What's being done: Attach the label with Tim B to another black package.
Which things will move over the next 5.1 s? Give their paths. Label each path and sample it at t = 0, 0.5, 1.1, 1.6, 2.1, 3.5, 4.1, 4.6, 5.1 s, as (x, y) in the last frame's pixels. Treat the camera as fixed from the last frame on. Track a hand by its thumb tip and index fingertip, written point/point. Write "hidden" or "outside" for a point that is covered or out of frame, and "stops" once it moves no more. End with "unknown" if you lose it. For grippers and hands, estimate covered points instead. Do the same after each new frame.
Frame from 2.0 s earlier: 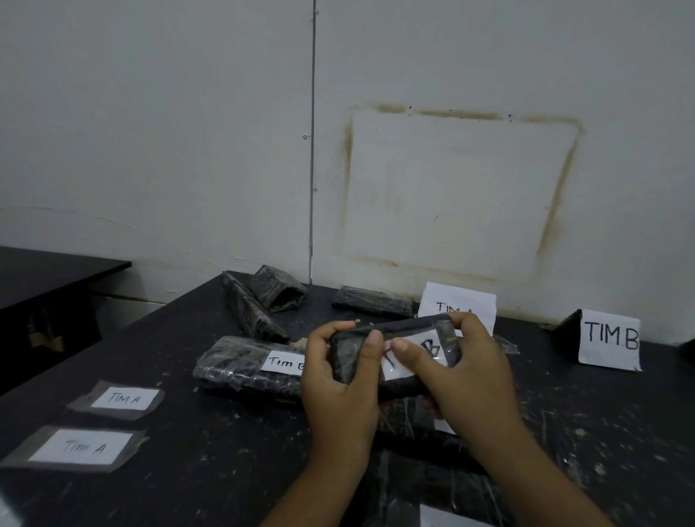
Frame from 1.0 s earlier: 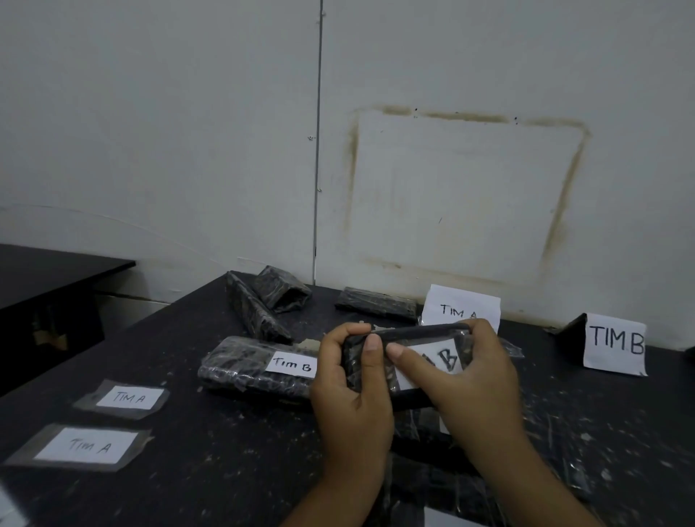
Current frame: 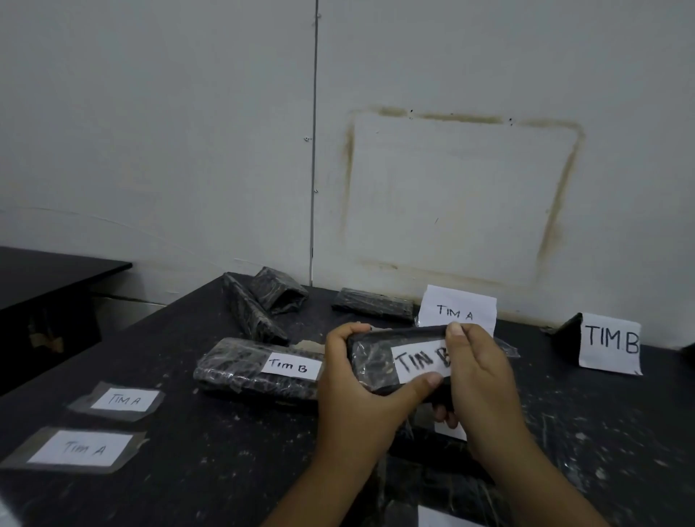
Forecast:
small black package with TIM B label: (408, 363) (404, 359) (395, 357) (402, 357) (409, 352) (401, 368) (401, 362) (397, 368) (389, 364)
left hand: (442, 381)/(381, 329) (421, 355)/(371, 324) (351, 327)/(361, 317) (406, 352)/(372, 305) (363, 335)/(375, 309) (346, 325)/(367, 320) (394, 346)/(376, 329) (405, 350)/(371, 336) (351, 328)/(364, 323)
right hand: (450, 326)/(434, 346) (432, 318)/(428, 334) (414, 331)/(417, 332) (428, 327)/(428, 333) (434, 325)/(432, 331) (444, 324)/(430, 349) (408, 349)/(418, 337) (410, 335)/(413, 340) (427, 324)/(415, 353)

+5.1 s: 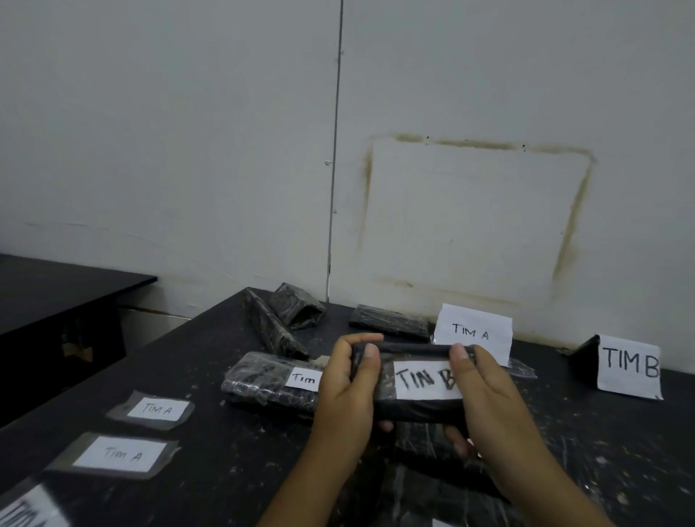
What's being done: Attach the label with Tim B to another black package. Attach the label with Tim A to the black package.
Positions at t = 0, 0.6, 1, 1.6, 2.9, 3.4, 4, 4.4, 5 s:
small black package with TIM B label: (413, 381) (300, 411) (296, 443) stops
long black wrapped package: (273, 325) (273, 325) (273, 325) (273, 325) (273, 325) (273, 325) (273, 325) (261, 316) (347, 267)
TIM A label in bold marker: (29, 511) (29, 511) (29, 511) (29, 511) (4, 523) (138, 425) (332, 305) (364, 321) (400, 296)
left hand: (376, 346)/(389, 341) (276, 387)/(276, 354) (285, 408)/(266, 391) (124, 424)/(151, 413) (18, 482)/outside (147, 392)/(148, 394) (296, 319)/(252, 335) (256, 321)/(246, 342) (289, 298)/(293, 287)
right hand: (448, 344)/(437, 372) (332, 392)/(340, 380) (321, 415)/(336, 395) (163, 453)/(163, 455) (94, 506)/(97, 503) (135, 418)/(152, 426) (346, 298)/(346, 308) (380, 312)/(387, 329) (420, 298)/(432, 314)

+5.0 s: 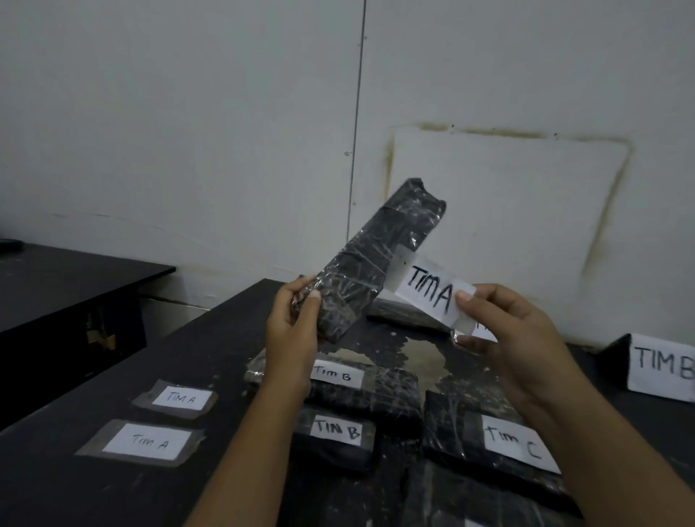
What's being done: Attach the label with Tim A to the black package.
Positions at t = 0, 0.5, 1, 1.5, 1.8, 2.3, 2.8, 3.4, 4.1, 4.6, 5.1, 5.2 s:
long black wrapped package: (371, 260) (429, 337) (455, 367) (447, 366) (443, 360) (451, 357) (459, 360) (449, 361) (447, 361) (449, 367) (451, 373) (453, 371)
TIM A label in bold marker: (432, 290) (473, 320) (451, 365) (458, 369) (453, 362) (458, 361) (473, 366) (460, 365) (448, 363) (460, 368) (461, 375) (465, 372)
left hand: (314, 290)/(319, 279) (322, 306)/(334, 285) (379, 317)/(365, 319) (416, 366)/(364, 320) (406, 357)/(358, 319) (424, 356)/(359, 312) (433, 351)/(360, 330) (408, 347)/(358, 328) (406, 368)/(357, 317) (438, 391)/(356, 315) (438, 369)/(352, 323) (439, 367)/(359, 325)
right hand: (453, 292)/(467, 309) (502, 325)/(506, 334) (466, 359)/(482, 369) (468, 358)/(486, 362) (465, 353)/(505, 339) (481, 339)/(508, 306) (463, 345)/(520, 305) (486, 333)/(502, 305) (490, 360)/(504, 300) (457, 371)/(511, 304) (444, 377)/(509, 316) (452, 372)/(505, 321)

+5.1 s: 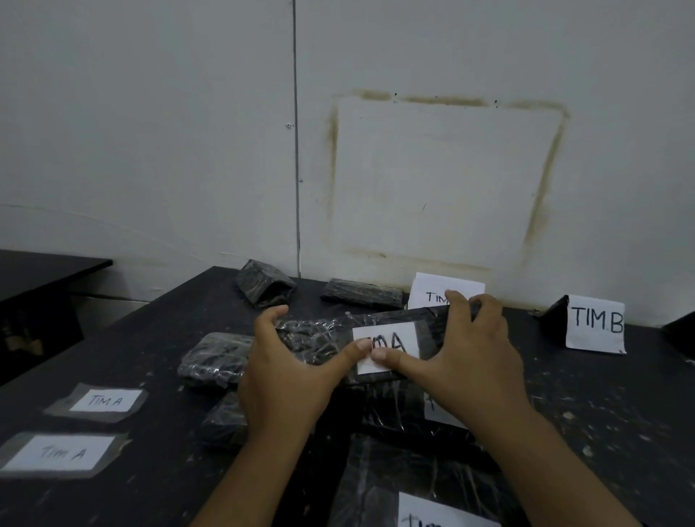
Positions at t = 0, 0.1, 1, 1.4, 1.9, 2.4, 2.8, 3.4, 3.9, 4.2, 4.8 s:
long black wrapped package: (374, 346) (374, 344) (390, 339) (392, 334) (386, 337) (377, 335) (386, 341) (379, 348) (377, 342) (377, 345) (378, 350)
TIM A label in bold marker: (387, 347) (389, 344) (406, 342) (409, 336) (398, 339) (389, 337) (394, 342) (386, 352) (384, 344) (385, 347) (388, 354)
left hand: (369, 343)/(286, 303) (371, 341)/(293, 305) (371, 328)/(308, 311) (374, 326)/(308, 311) (360, 327)/(300, 314) (338, 324)/(294, 316) (381, 370)/(307, 307) (370, 343)/(297, 314) (337, 327)/(297, 310) (366, 361)/(297, 297) (366, 342)/(297, 316)
right hand: (375, 351)/(446, 285) (383, 345)/(442, 290) (384, 331)/(467, 273) (406, 308)/(447, 278) (433, 293)/(445, 276) (425, 310)/(432, 275) (398, 352)/(438, 278) (384, 339)/(434, 308) (411, 321)/(426, 289) (404, 357)/(425, 290) (389, 339)/(436, 313)

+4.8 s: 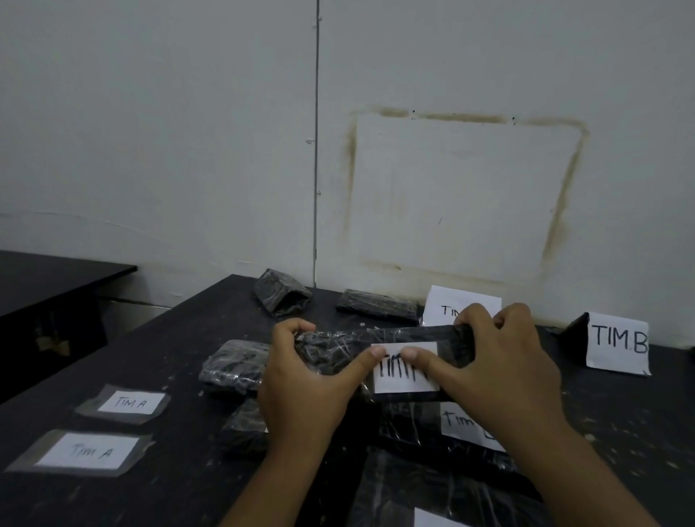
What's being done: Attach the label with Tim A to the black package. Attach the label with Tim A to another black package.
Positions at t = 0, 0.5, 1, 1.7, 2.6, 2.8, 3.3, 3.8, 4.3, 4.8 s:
long black wrapped package: (395, 363) (396, 357) (397, 358) (299, 368) (181, 473) (156, 486) (96, 525) stops
TIM A label in bold marker: (405, 367) (405, 359) (404, 359) (303, 370) (175, 471) (147, 481) (74, 496) stops
left hand: (385, 354)/(317, 327) (349, 333)/(320, 318) (364, 349)/(319, 311) (238, 349)/(189, 328) (90, 445)/(86, 411) (67, 449)/(55, 420) outside (72, 419)/(76, 398) (79, 422)/(96, 396) (96, 458)/(120, 417)
right hand: (407, 352)/(454, 328) (440, 325)/(440, 316) (437, 353)/(435, 307) (341, 396)/(355, 319) outside/(243, 465) outside/(208, 476) (100, 495)/(141, 468) (150, 422)/(159, 414) (148, 417)/(157, 411) (134, 433)/(133, 415)

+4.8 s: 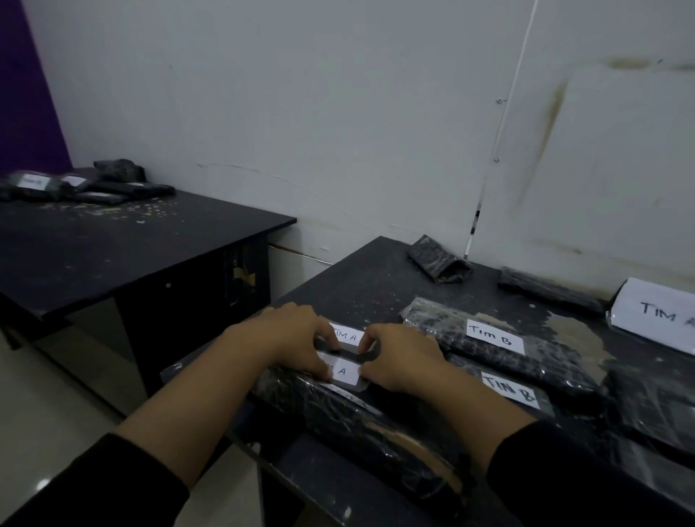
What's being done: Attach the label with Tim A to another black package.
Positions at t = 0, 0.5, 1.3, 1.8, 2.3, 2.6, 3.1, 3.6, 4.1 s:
Tim A label in thin pen: (335, 368) (334, 369) (363, 305) (509, 244) (588, 236) (593, 238) outside outside outside
short wide black wrapped package: (439, 260) (439, 260) (439, 260) (439, 260) (439, 260) (454, 249) (586, 263) (637, 332) (651, 337)
left hand: (337, 374)/(342, 345) (343, 353)/(341, 349) (349, 279)/(355, 257) (440, 271)/(439, 258) (459, 282)/(438, 270) (466, 245)/(445, 245) (592, 233)/(547, 225) (601, 288)/(612, 282) (691, 307)/(626, 293)
right hand: (361, 361)/(356, 346) (353, 359)/(355, 340) (378, 304)/(386, 307) (520, 247)/(527, 252) (602, 240)/(608, 249) (609, 241)/(613, 251) outside outside outside

